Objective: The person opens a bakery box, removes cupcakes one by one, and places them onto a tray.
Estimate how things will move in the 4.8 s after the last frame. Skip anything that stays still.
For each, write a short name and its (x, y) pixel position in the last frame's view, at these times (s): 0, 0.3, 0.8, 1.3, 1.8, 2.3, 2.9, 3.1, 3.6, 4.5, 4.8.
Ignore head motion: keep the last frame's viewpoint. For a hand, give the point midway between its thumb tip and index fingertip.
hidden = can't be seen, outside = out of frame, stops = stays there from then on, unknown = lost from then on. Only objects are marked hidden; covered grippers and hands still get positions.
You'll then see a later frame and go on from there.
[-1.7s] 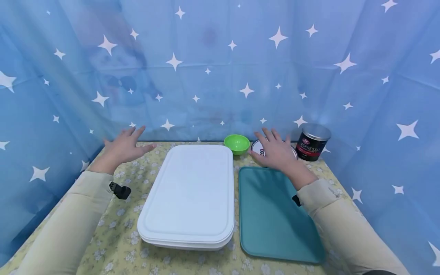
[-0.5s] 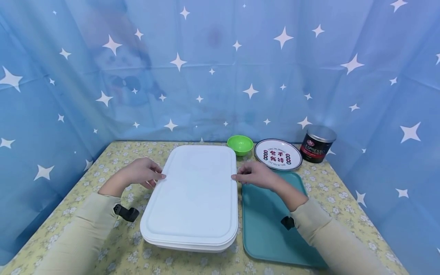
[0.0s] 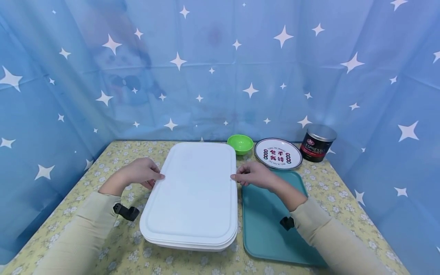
white plastic box lid: (195, 189) (194, 187) (192, 182) (181, 175) (163, 168) (145, 164) (123, 161) (116, 162) (113, 166) (113, 187) (111, 189)
left hand: (168, 180) (167, 177) (164, 170) (154, 164) (133, 156) (113, 154) (92, 149) (85, 151) (83, 155) (89, 180) unknown
right hand: (240, 179) (239, 178) (238, 173) (228, 167) (211, 162) (194, 154) (174, 152) (166, 154) (159, 158) (156, 167) (152, 167)

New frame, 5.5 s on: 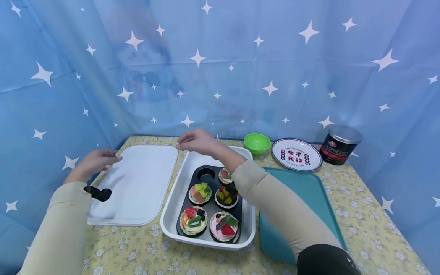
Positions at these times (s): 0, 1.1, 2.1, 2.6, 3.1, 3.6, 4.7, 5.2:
cream cupcake with strawberry and mixed fruit: (225, 176) (225, 176) (225, 176) (229, 176) (232, 176) (233, 176) (259, 161) (271, 159)
left hand: (125, 154) (177, 154) (190, 162) (188, 166) stops
right hand: (183, 146) (239, 161) (233, 169) (232, 174) (234, 175) (233, 175) (258, 162) (271, 160)

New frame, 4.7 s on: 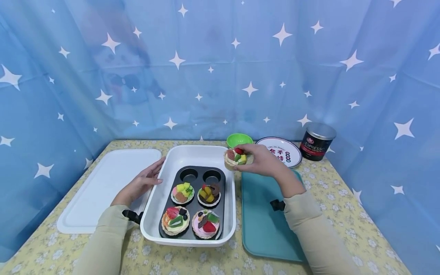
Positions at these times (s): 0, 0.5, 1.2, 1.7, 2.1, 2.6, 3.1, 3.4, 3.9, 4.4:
cream cupcake with strawberry and mixed fruit: (236, 158) (249, 156) (258, 159) (256, 164) (256, 167) (251, 167) stops
right hand: (239, 160) (251, 158) (261, 161) (260, 166) (259, 167) (254, 169) (254, 170) (254, 166) (241, 165) (218, 190)

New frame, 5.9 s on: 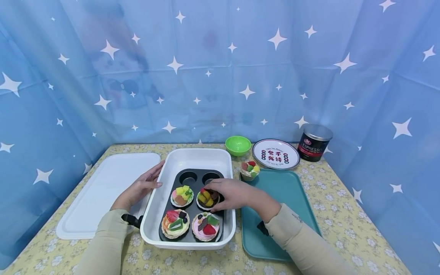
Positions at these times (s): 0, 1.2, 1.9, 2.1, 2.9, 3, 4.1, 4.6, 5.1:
chocolate cupcake with yellow fruit: (208, 199) (209, 193) (216, 183) (222, 177) (251, 162) (254, 162) (277, 166) (276, 170) (276, 170)
right hand: (212, 200) (213, 194) (221, 184) (226, 180) (255, 165) (258, 165) (282, 168) stops

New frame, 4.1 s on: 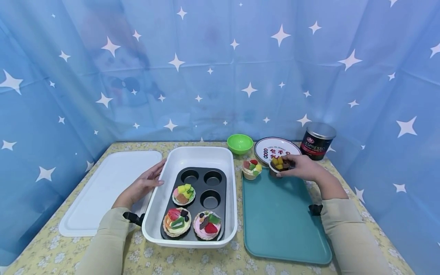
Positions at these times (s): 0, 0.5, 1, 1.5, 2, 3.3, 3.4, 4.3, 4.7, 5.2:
right hand: (284, 167) (284, 170) (284, 170) (284, 169) (283, 164) (221, 212) (219, 217) (210, 227) stops

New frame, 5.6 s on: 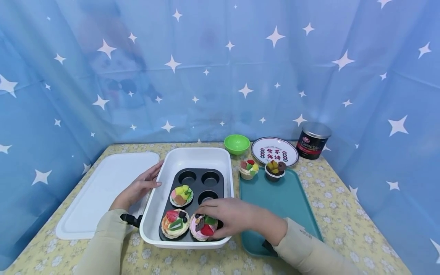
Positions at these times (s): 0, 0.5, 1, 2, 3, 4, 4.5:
pink frosted cupcake with strawberry: (203, 227) (204, 227) (205, 223) (220, 201) (244, 185) (253, 188) (253, 188)
right hand: (207, 227) (207, 227) (207, 223) (222, 203) (247, 187) (255, 187) (255, 188)

